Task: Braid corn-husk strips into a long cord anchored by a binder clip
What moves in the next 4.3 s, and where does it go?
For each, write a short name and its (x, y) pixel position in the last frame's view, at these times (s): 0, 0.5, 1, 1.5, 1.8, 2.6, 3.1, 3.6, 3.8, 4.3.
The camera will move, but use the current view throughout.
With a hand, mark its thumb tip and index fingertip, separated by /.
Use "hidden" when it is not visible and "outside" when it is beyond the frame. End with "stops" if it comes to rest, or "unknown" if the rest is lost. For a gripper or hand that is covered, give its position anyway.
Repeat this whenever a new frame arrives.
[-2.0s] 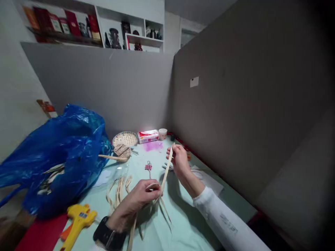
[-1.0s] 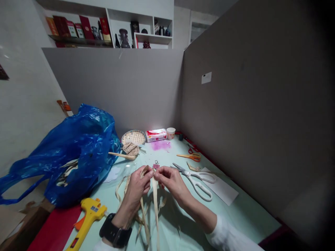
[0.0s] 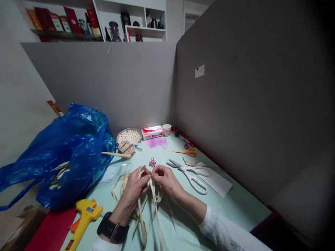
wide corn-husk strip: (153, 190) (156, 188) (158, 187) (156, 188) (157, 190) (160, 188) (158, 190) (156, 188) stops
left hand: (153, 174)/(149, 174) (156, 173)/(151, 175) (154, 167)/(155, 169) (157, 172)/(152, 174) (155, 169)/(154, 173) (156, 167)/(156, 169) (155, 168)/(157, 167) (155, 169)/(152, 172) (156, 172)/(152, 171) (157, 172)/(153, 173)

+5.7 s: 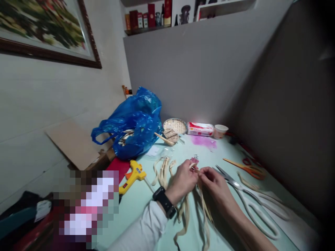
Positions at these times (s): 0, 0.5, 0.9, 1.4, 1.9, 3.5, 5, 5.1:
wide corn-husk strip: (200, 190) (200, 188) (200, 187) (180, 186) (177, 187) (196, 182) (206, 174) (207, 174)
thin corn-husk strip: hidden hidden hidden (203, 195) outside (263, 191) stops
left hand: (198, 174)/(199, 170) (197, 174)/(200, 166) (196, 174)/(200, 167) (183, 155)/(184, 154) (179, 152)/(181, 153) (203, 159)/(201, 162) (207, 176)/(203, 180) (208, 178)/(206, 181)
right hand: (198, 173)/(200, 175) (197, 173)/(200, 176) (198, 173)/(199, 175) (217, 171)/(217, 176) outside (197, 160)/(194, 162) (208, 155)/(207, 161) (211, 154)/(210, 160)

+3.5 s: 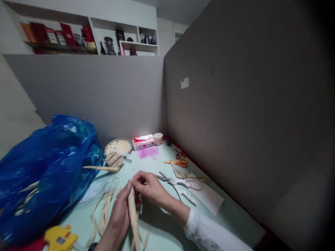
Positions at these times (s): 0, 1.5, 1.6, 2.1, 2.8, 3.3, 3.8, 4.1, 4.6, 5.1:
wide corn-husk strip: (133, 209) (142, 193) (142, 192) (149, 189) (135, 204) (138, 207) (130, 216) (111, 224) (122, 222) (140, 191)
long corn-husk strip: hidden hidden hidden hidden hidden hidden hidden (195, 152) (195, 174) (203, 185)
left hand: (134, 180)/(136, 182) (143, 194)/(141, 200) (144, 196)/(143, 200) (141, 195)/(143, 197) (134, 184)/(129, 190) (137, 188)/(129, 193) (120, 183)/(115, 189) (109, 182)/(99, 190) (112, 181)/(114, 184) (135, 188)/(137, 193)
right hand: (132, 182)/(131, 185) (141, 172)/(142, 177) (143, 169)/(145, 175) (144, 168)/(146, 174) (131, 188)/(132, 194) (131, 192)/(134, 196) (135, 178)/(141, 182) (191, 152)/(193, 156) (177, 166)/(181, 165) (148, 166)/(141, 174)

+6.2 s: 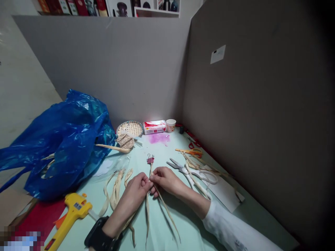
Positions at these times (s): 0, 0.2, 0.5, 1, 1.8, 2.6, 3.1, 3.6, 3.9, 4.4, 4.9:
corn-husk braid with pink binder clip: (151, 174) (151, 172) (151, 172) (149, 170) stops
right hand: (149, 176)/(151, 181) (152, 175)/(152, 179) (152, 175)/(153, 179) (151, 172)/(152, 181) (150, 175)/(153, 178) (152, 176)/(154, 181) (155, 177)/(154, 182) (152, 172)/(154, 181) (152, 173)/(154, 178) (156, 176)/(154, 176) (160, 190)/(151, 181)

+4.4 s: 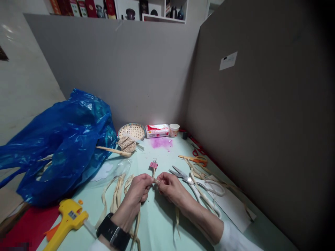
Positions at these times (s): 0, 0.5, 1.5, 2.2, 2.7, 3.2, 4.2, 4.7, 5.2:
left hand: (156, 176)/(151, 182) (157, 179)/(151, 185) (156, 178)/(156, 180) (150, 184)/(151, 190) (160, 199)/(167, 202) (159, 179)/(159, 180) (161, 180)/(160, 180) (158, 180)/(159, 180) (159, 182)/(159, 182)
right hand: (159, 184)/(157, 185) (162, 201)/(153, 189) (155, 183)/(151, 176) (152, 182)/(153, 178) (153, 181)/(152, 178) (152, 181)/(152, 178) (162, 188)/(160, 190) (161, 199)/(154, 195) (176, 193)/(169, 196)

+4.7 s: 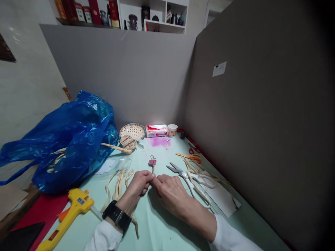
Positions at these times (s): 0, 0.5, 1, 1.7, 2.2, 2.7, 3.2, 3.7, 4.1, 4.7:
left hand: (156, 174)/(157, 174) (157, 176)/(158, 176) (157, 176)/(157, 176) (152, 178)/(152, 183) (161, 187)/(162, 196) (160, 177)/(161, 177) (161, 174)/(161, 174) unknown
right hand: (159, 189)/(153, 186) (171, 184)/(165, 186) (154, 180)/(154, 175) (151, 177)/(152, 174) (152, 175)/(152, 173) (151, 174)/(150, 172) (153, 178)/(152, 176) (162, 181)/(161, 183) (157, 199)/(152, 198) (155, 179)/(155, 179)

